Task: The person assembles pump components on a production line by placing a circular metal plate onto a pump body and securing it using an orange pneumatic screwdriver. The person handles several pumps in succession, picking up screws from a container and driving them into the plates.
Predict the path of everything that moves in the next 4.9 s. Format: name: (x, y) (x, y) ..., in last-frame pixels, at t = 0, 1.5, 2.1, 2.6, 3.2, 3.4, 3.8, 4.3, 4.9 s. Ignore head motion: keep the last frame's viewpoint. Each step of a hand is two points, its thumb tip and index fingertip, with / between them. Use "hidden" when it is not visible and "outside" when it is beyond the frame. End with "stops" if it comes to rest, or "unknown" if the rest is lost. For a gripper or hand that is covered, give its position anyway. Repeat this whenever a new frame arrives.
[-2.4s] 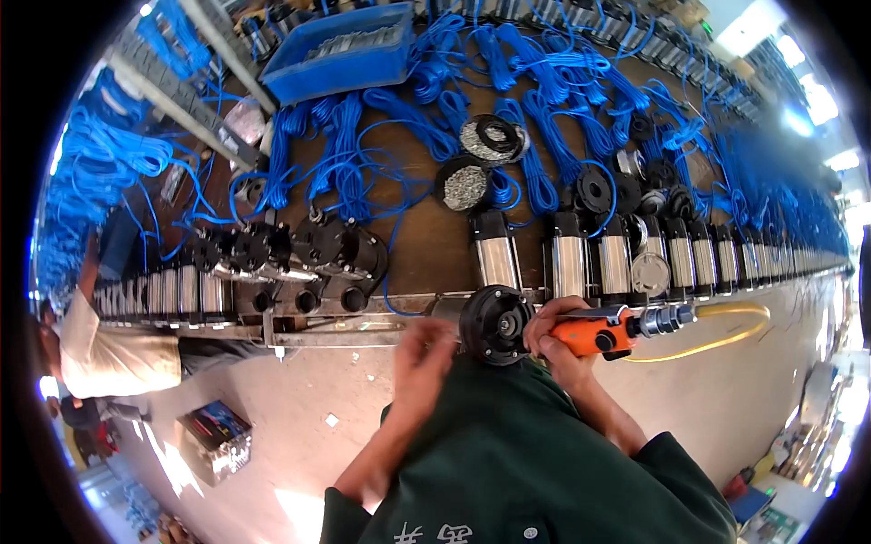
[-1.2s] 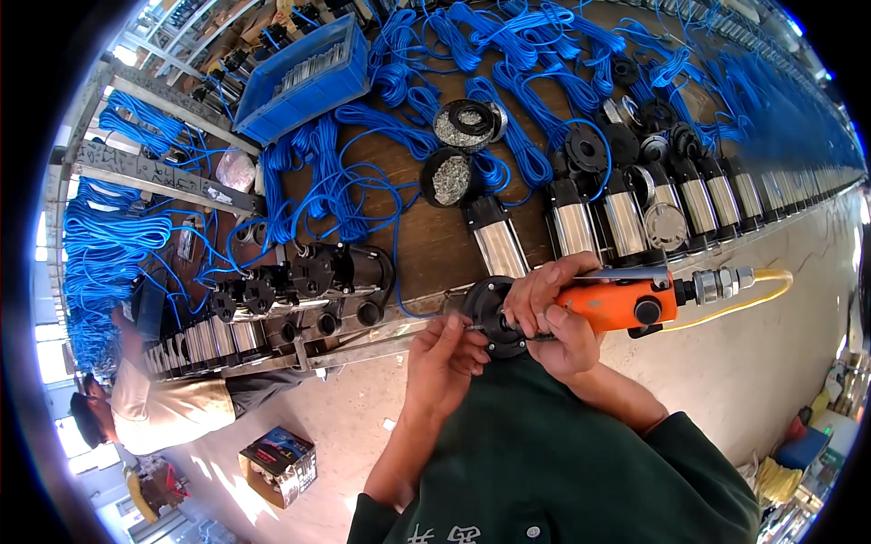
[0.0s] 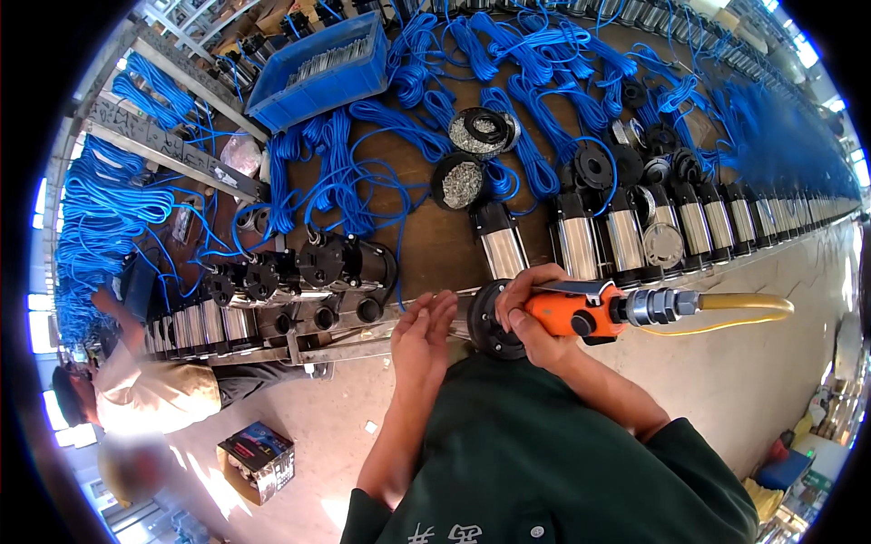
orange pneumatic screwdriver: (578, 311) (708, 318) (645, 328) (613, 330) (670, 353) (675, 368) (689, 367) (699, 326) (672, 289)
steel and black pump: (495, 321) (495, 321) (524, 330) (524, 319) (538, 312) stops
round slotted metal plate: (661, 245) (661, 245) (661, 245) (661, 245) (661, 245) (661, 245) (665, 249) (587, 226) (520, 316)
left hand: (424, 306)/(433, 297) (540, 317)/(541, 306) (535, 356)/(532, 328) (530, 345)/(533, 283) (558, 185)/(554, 161) (596, 175)/(604, 158) (662, 220)/(675, 206) (575, 214)/(577, 201) (530, 362)/(533, 324)
right hand: (515, 313)/(523, 288) (675, 309)/(676, 283) (607, 317)/(618, 297) (566, 318)/(577, 306) (630, 337)/(645, 318) (645, 352)/(657, 337) (670, 348)/(675, 337) (681, 317)/(682, 302) (640, 287)/(640, 267)

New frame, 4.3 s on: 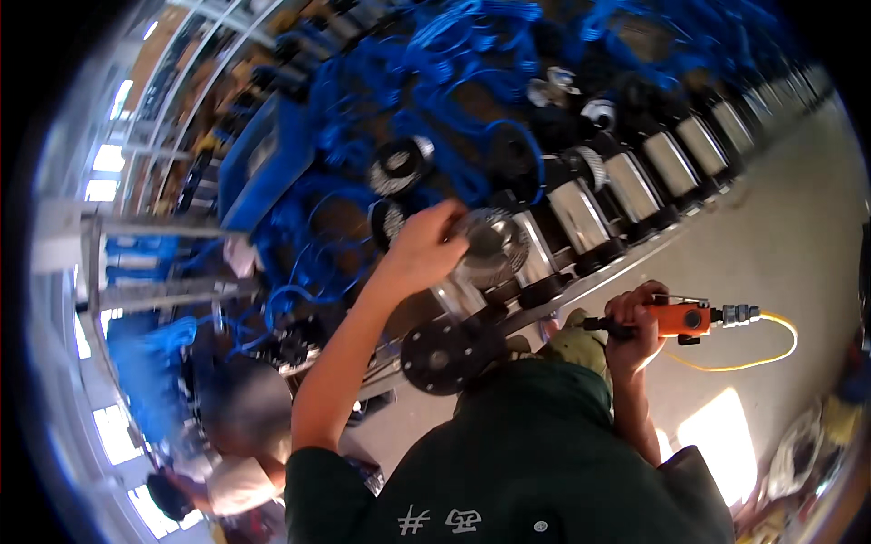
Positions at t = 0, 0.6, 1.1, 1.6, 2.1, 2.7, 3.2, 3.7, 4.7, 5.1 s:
orange pneumatic screwdriver: (674, 318) (601, 295) (621, 309) (626, 315) (637, 320) (653, 348) (636, 344) (637, 344) (557, 407) (584, 356)
steel and black pump: (446, 354) (446, 354) (464, 365) (465, 364) (459, 360) stops
round slotted metal plate: (489, 246) (444, 361) stops
left hand: (467, 242)/(468, 225) (466, 401)/(445, 372) (469, 390)/(431, 349) (469, 390)/(424, 343) (418, 325)/(380, 292) (387, 224)/(395, 219) (401, 223)/(398, 222) (387, 226)/(386, 234) (397, 345)/(411, 341) (448, 381)/(464, 347)
right hand: (643, 314)/(646, 289) (555, 306)/(554, 279) (579, 313)/(581, 289) (587, 316)/(587, 291) (603, 315)/(604, 295) (618, 341)/(622, 319) (598, 340)/(601, 316) (598, 336)/(601, 306) (495, 391)/(504, 349) (524, 354)/(537, 320)

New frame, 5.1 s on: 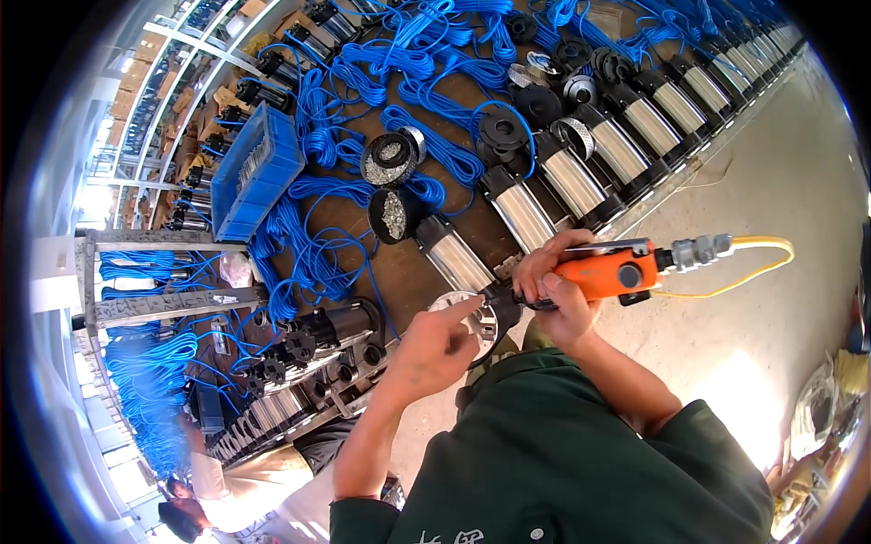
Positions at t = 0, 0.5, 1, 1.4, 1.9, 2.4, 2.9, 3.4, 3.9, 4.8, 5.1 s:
orange pneumatic screwdriver: (604, 273) (528, 242) (453, 235) (425, 247) (425, 251) (417, 270) (220, 351) (162, 393) (221, 383) (267, 411) (223, 409)
steel and black pump: (483, 324) (475, 329) (471, 331) (463, 337) (461, 336) (460, 337) (444, 332) stops
round slotted metal plate: (468, 324) (464, 326) (462, 328) (456, 334) (456, 333) (455, 335) (450, 329) stops
left hand: (469, 338)/(481, 303) (495, 355)/(424, 305) (491, 354)/(425, 307) (487, 356)/(423, 309) (484, 357)/(423, 309) (483, 358)/(424, 310) (391, 368)/(390, 351) (400, 364)/(415, 362) (427, 357)/(444, 359) (388, 356)/(395, 342) (409, 357)/(417, 348)
right hand: (547, 280)/(554, 247) (501, 281)/(504, 252) (462, 274)/(460, 243) (432, 294)/(426, 267) (434, 290)/(431, 265) (431, 294)/(429, 270) (455, 308)/(455, 269) (437, 339)/(435, 303) (459, 340)/(457, 301) (446, 358)/(439, 345) (448, 353)/(444, 311)

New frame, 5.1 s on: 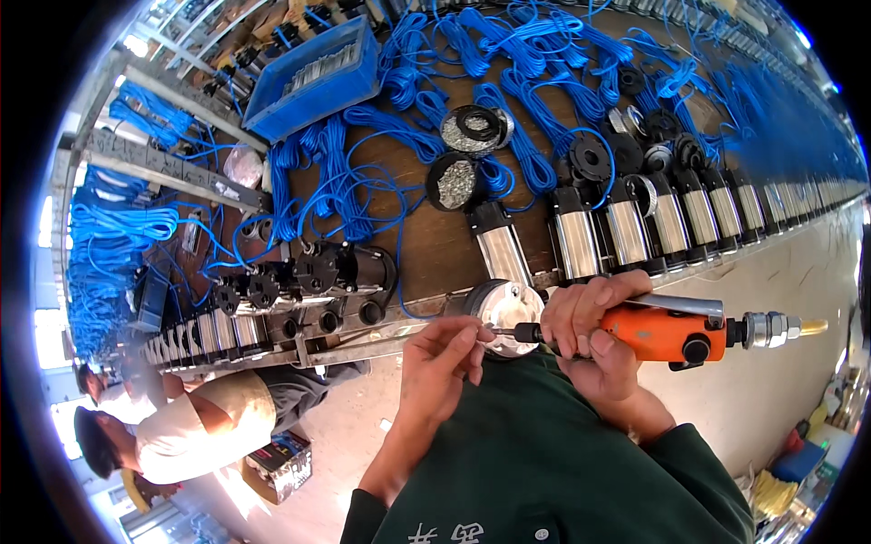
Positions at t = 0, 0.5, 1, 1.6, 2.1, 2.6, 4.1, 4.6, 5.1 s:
orange pneumatic screwdriver: (656, 333) (675, 341) (642, 337) (703, 334) (670, 224) (664, 216) stops
steel and black pump: (501, 317) (501, 317) (500, 318) (522, 319) (503, 307) (429, 297) (401, 252) stops
round slotted metal plate: (509, 318) (509, 318) (503, 317) (515, 320) (475, 307) (408, 353) hidden hidden hidden
black bowl of screws: (455, 182) (455, 182) (455, 182) (455, 182) (455, 182) (455, 182) (455, 182) (455, 181) (491, 149)
left hand: (466, 330)/(474, 324) (497, 319)/(510, 317) (533, 370)/(534, 327) (525, 348)/(527, 282) (500, 344)/(496, 283) (456, 362)/(365, 323) unknown
right hand: (592, 337)/(606, 297) (624, 341)/(633, 308) (589, 336)/(602, 310) (654, 329)/(662, 299) (654, 213)/(655, 216) (457, 234)/(424, 256) (515, 313)/(510, 295) (467, 178)/(495, 162) (526, 145)/(527, 154)

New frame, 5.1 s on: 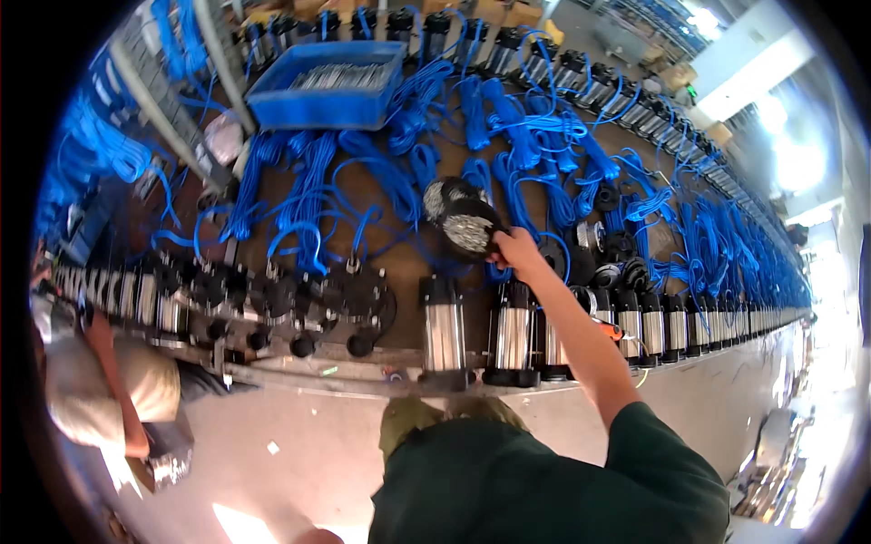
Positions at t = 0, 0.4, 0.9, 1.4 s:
black bowl of screws: (470, 230) (548, 207) (555, 203) (555, 203)
steel and black pump: (444, 335) (444, 335) (445, 335) (462, 428)
left hand: outside (432, 381)/(429, 380) (405, 362)/(408, 364) (392, 340)/(419, 344)
right hand: (500, 237)/(497, 244) (562, 214)/(564, 218) (451, 396)/(451, 361) (522, 423)/(511, 404)

